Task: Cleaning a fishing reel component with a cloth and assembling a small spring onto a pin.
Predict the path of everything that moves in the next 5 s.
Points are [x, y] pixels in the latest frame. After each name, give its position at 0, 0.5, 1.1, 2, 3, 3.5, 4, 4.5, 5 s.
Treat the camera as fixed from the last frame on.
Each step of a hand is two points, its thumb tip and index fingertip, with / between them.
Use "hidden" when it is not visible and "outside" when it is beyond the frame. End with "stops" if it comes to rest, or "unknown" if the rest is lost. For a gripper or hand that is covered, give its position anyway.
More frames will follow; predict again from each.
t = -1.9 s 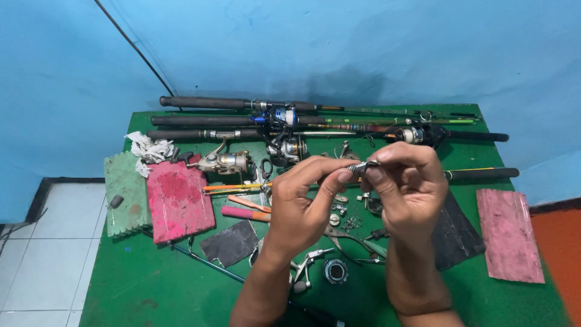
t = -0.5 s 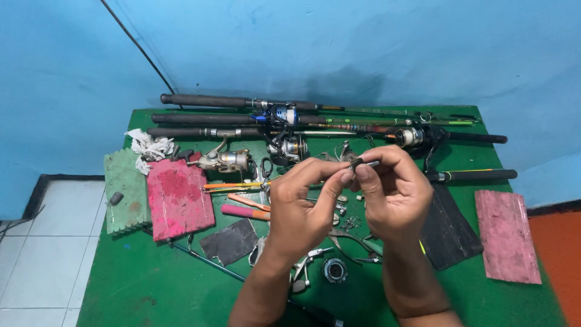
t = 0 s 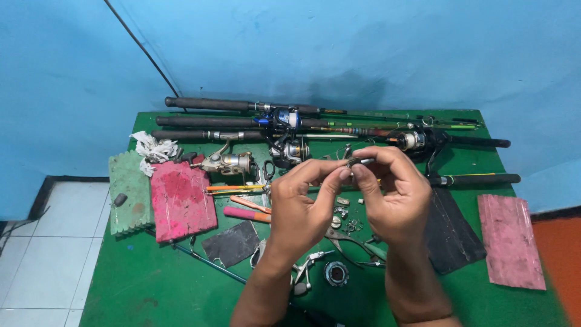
small dark scrap of abrasive cloth: [353, 163] [364, 159] [350, 165] [363, 162] [365, 159] [355, 162] [368, 160] [360, 164] [370, 157]
right hand: [356, 164]/[355, 156] [366, 159]/[352, 158] [351, 166]/[355, 158] [362, 159]/[349, 159] [369, 157]/[357, 155] [354, 163]/[355, 155] [373, 155]/[360, 151] [358, 167]/[359, 157] [372, 158]/[368, 146]

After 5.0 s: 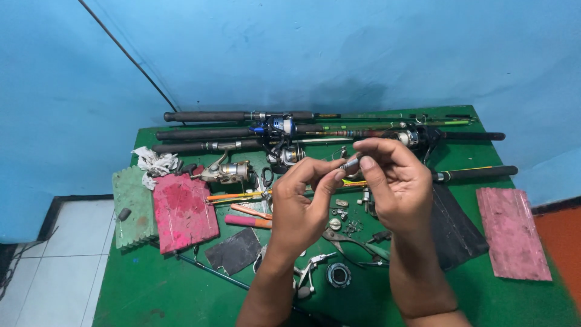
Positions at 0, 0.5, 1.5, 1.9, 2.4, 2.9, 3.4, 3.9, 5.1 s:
small silver pinion gear shaft: [350, 163] [357, 167] [357, 174] [359, 175] [360, 176] [351, 171] [353, 165] [358, 163] [336, 157]
small dark scrap of abrasive cloth: [360, 157] [354, 165] [361, 167] [367, 167] [366, 169] [358, 165] [364, 161] [353, 167] [370, 157]
left hand: [341, 170]/[346, 163] [346, 173]/[350, 165] [353, 184]/[353, 176] [353, 186]/[352, 175] [355, 187]/[354, 179] [347, 178]/[345, 173] [339, 172]/[342, 161] [342, 172]/[344, 163] [325, 167]/[322, 158]
right hand: [362, 158]/[357, 147] [359, 167]/[372, 149] [365, 167]/[366, 164] [368, 169]/[364, 163] [368, 170]/[367, 165] [361, 166]/[361, 157] [361, 163]/[360, 149] [350, 167]/[354, 155] [370, 154]/[377, 149]

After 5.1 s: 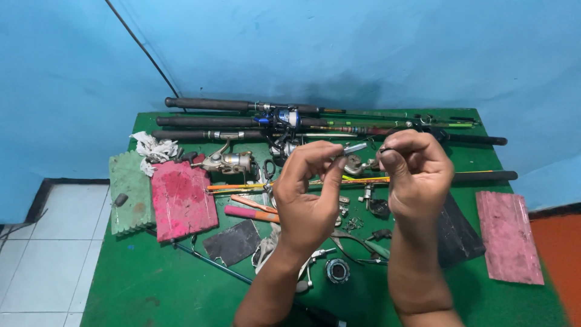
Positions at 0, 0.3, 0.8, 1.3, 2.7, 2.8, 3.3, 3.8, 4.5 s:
small silver pinion gear shaft: [353, 148] [359, 151] [370, 157] [363, 159] [366, 161] [363, 161] hidden hidden hidden
small dark scrap of abrasive cloth: [384, 152] [373, 162] [375, 160] [367, 157] [368, 157] [366, 158] [367, 155] [376, 153] hidden
left hand: [341, 158]/[339, 149] [342, 158]/[347, 139] [360, 165]/[363, 155] [357, 165]/[360, 159] [363, 173]/[365, 164] [360, 169]/[361, 161] [361, 165]/[361, 153] [368, 169]/[370, 160] [369, 168]/[369, 161]
right hand: [384, 148]/[391, 144] [373, 159]/[378, 154] [375, 153]/[375, 140] [368, 155]/[370, 151] [369, 154]/[374, 154] [368, 155]/[372, 155] [373, 152]/[375, 149] [379, 151]/[378, 146] [378, 151]/[380, 151]

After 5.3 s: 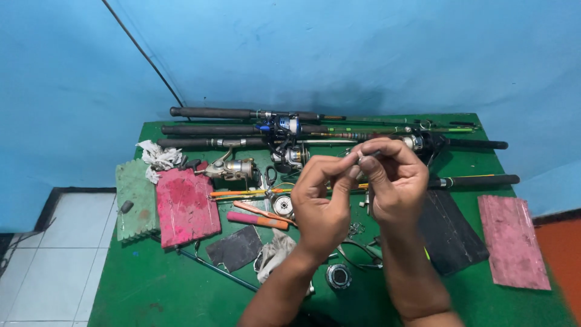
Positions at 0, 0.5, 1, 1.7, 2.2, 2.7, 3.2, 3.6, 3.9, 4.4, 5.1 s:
small silver pinion gear shaft: [360, 156] [357, 155] [353, 154] [366, 164] [374, 163] [378, 168] [374, 169] [368, 169] [371, 169] [374, 171] [365, 174]
small dark scrap of abrasive cloth: hidden hidden [387, 163] [379, 170] [373, 164] [377, 173] [369, 176] [373, 162] [370, 167] [368, 178] [368, 165]
left hand: [354, 165]/[355, 156] [368, 168]/[368, 161] [346, 167]/[342, 151] [362, 176]/[355, 159] [371, 178]/[367, 161] [373, 185]/[369, 168] [368, 186]/[364, 167] [369, 183]/[363, 163] [369, 186]/[364, 166] stops
right hand: [366, 156]/[369, 153] [379, 148]/[378, 147] [380, 162]/[392, 144] [379, 169]/[388, 168] [377, 161]/[389, 161] [378, 166]/[381, 155] [368, 174]/[373, 157] [376, 164]/[373, 156] [378, 165]/[374, 158] [366, 176]/[375, 162] [372, 164]/[370, 158]

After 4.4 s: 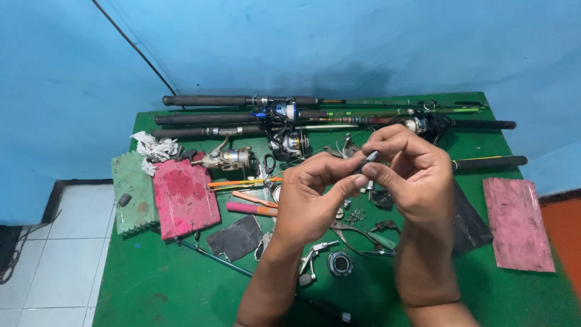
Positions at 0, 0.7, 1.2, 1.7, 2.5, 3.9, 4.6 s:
small silver pinion gear shaft: [369, 158] [361, 161] [359, 162] [361, 153] [346, 157] [367, 162] [368, 160]
small dark scrap of abrasive cloth: [364, 165] [364, 152] [364, 150] [367, 157] [368, 170] [374, 153] [366, 163]
left hand: [365, 178]/[360, 156] [361, 175]/[356, 155] [360, 174]/[358, 155] [353, 168]/[348, 150] [334, 173]/[335, 157] [363, 176]/[359, 162] [360, 173]/[358, 164]
right hand: [362, 163]/[371, 148] [368, 150]/[366, 144] [368, 149]/[365, 145] [365, 154]/[371, 135] [370, 172]/[379, 160] [378, 151]/[367, 149] [364, 161]/[364, 150]

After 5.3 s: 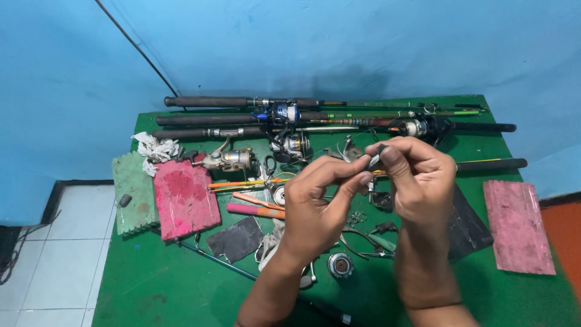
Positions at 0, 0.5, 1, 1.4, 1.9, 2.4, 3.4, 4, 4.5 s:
small silver pinion gear shaft: [374, 161] [379, 158] [382, 158] [383, 157] [376, 155] [375, 154] [372, 152] [366, 154] [364, 153]
small dark scrap of abrasive cloth: [382, 149] [372, 162] [374, 164] [376, 162] [370, 163] [374, 154] [381, 138] [409, 153] [401, 157]
left hand: [366, 171]/[367, 162] [366, 173]/[368, 163] [368, 173]/[369, 158] [367, 174]/[367, 159] [363, 170]/[363, 156] [372, 171]/[371, 162] [364, 162]/[362, 154] [355, 171]/[352, 159] [356, 172]/[351, 158]
right hand: [385, 147]/[375, 151] [370, 163]/[377, 149] [368, 171]/[373, 153] [382, 160]/[385, 148] [370, 162]/[374, 150] [376, 142]/[375, 144] [385, 136]/[375, 137] [416, 156]/[414, 150] [405, 159]/[407, 149]

